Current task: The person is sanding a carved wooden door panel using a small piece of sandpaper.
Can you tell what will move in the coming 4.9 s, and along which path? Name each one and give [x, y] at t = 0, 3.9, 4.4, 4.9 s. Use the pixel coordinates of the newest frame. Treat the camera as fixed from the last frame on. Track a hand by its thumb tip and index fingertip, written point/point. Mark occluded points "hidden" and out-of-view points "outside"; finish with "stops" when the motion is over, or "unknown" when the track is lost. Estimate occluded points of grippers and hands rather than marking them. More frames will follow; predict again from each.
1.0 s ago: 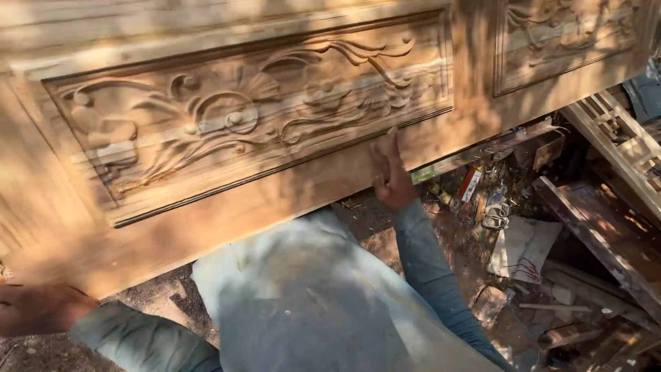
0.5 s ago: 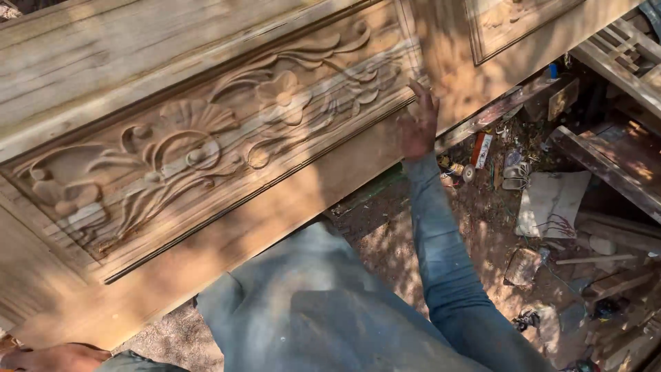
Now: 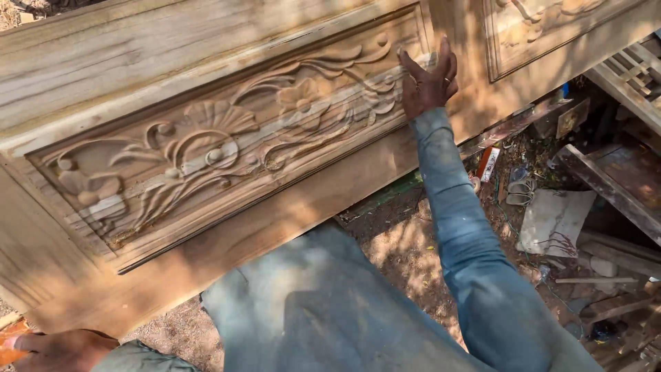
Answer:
right hand: [407, 75]/[400, 56] [428, 119]/[422, 90] [440, 92]/[450, 83] [456, 176]/[479, 162]

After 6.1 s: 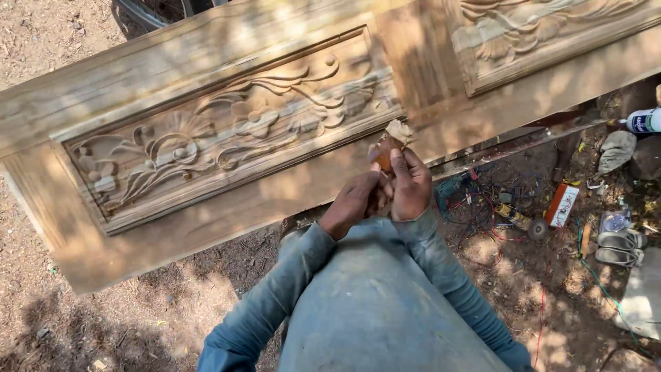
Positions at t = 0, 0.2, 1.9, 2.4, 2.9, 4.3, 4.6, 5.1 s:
small orange scraper with wood filler: [391, 145] [406, 128] [377, 90] [383, 84] [364, 104] [401, 101] [399, 108] [394, 99]
left hand: [372, 164]/[382, 192] [306, 149]/[311, 160] unknown
right hand: [397, 156]/[386, 163] [409, 128]/[405, 120] [377, 92]/[381, 86] [386, 90]/[384, 82] [387, 113]/[363, 99] [405, 107]/[400, 92] [414, 125]/[400, 107] [403, 99]/[392, 91]

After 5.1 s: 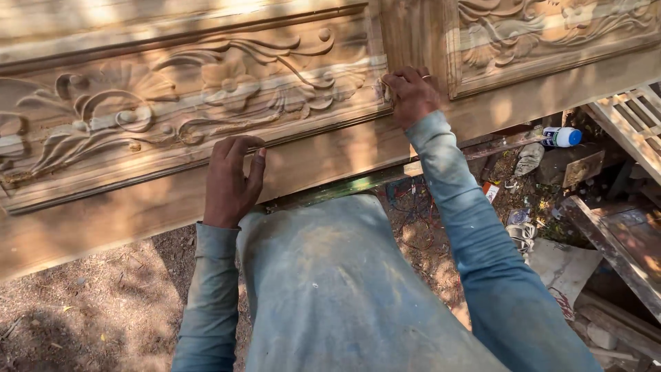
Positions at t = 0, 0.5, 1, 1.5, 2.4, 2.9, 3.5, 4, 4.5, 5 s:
small orange scraper with wood filler: [388, 89] [390, 89] [409, 104] [440, 144] [471, 164] [474, 151] [468, 158] [473, 150] [470, 163] [466, 164]
left hand: [262, 152]/[259, 145] [257, 154]/[254, 147] [280, 145]/[278, 133] [382, 113]/[377, 81] [400, 123]/[393, 91] [407, 119]/[396, 96] [406, 121]/[391, 100] [409, 116]/[391, 88] [409, 129]/[398, 95] [411, 131]/[399, 103]
right hand: [398, 91]/[388, 80] [401, 86]/[391, 79] [416, 107]/[411, 99] [446, 152]/[448, 136] [476, 167]/[471, 154] [479, 158]/[477, 145] [474, 163]/[471, 151] [479, 154]/[472, 139] [476, 165]/[470, 153] [469, 167]/[467, 155]

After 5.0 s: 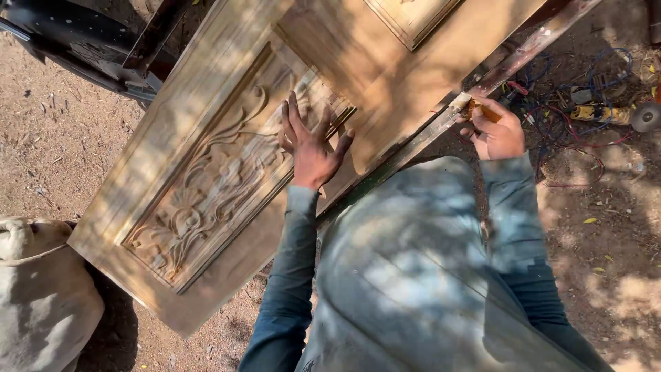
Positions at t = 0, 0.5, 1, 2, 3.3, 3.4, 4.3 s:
small orange scraper with wood filler: [473, 107] [488, 120] [491, 133] [483, 139] [482, 145] [488, 141] [492, 134]
left hand: [351, 133]/[332, 111] [359, 116]/[336, 103] [352, 97]/[306, 83] [344, 119]/[321, 84] [357, 112]/[318, 106] [359, 113]/[322, 109] [376, 198]/[375, 192]
right hand: [477, 110]/[471, 95] [489, 125]/[485, 109] [495, 139]/[490, 122] [486, 145]/[482, 130] [488, 149]/[483, 133] [494, 146]/[490, 130] [506, 136]/[492, 125]

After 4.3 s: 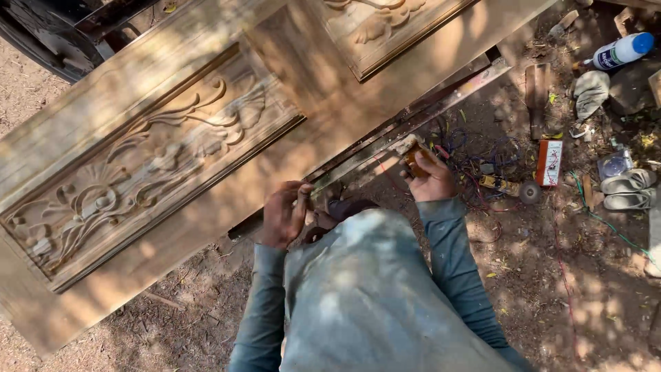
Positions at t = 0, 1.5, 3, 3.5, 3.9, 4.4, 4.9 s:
small orange scraper with wood filler: [412, 153] [350, 139] [238, 77] [245, 82] stops
left hand: [308, 190]/[308, 186] [353, 143]/[333, 109] [254, 72]/[226, 82] [260, 83]/[229, 89] [263, 82]/[231, 90] stops
right hand: [422, 154]/[413, 146] [380, 147]/[365, 128] [398, 19]/[387, 19] [383, 39]/[379, 32] [378, 35]/[380, 53] [381, 46]/[370, 47] [388, 59]/[376, 60]

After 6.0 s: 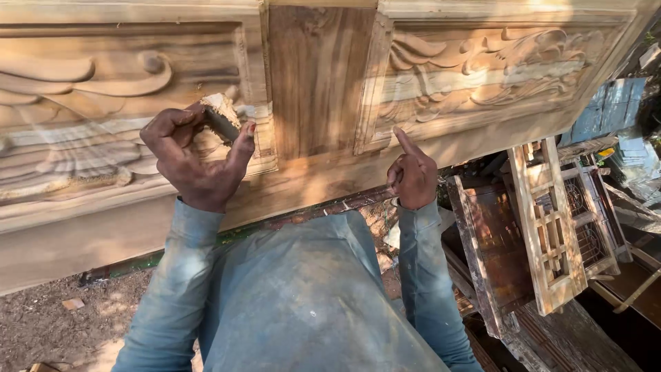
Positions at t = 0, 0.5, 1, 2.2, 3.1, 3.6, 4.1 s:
small orange scraper with wood filler: [220, 117] [219, 115] [222, 115] [219, 113] [206, 110] hidden hidden
left hand: [249, 129]/[184, 109] [247, 127]/[184, 113] [249, 124]/[186, 111] [250, 115]/[189, 117] [226, 107]/[157, 109] unknown
right hand: [409, 154]/[396, 131] [390, 157]/[384, 133] [389, 171]/[373, 149] [448, 103]/[450, 78] [468, 106]/[439, 97] [478, 104]/[447, 99] [477, 107]/[450, 100]

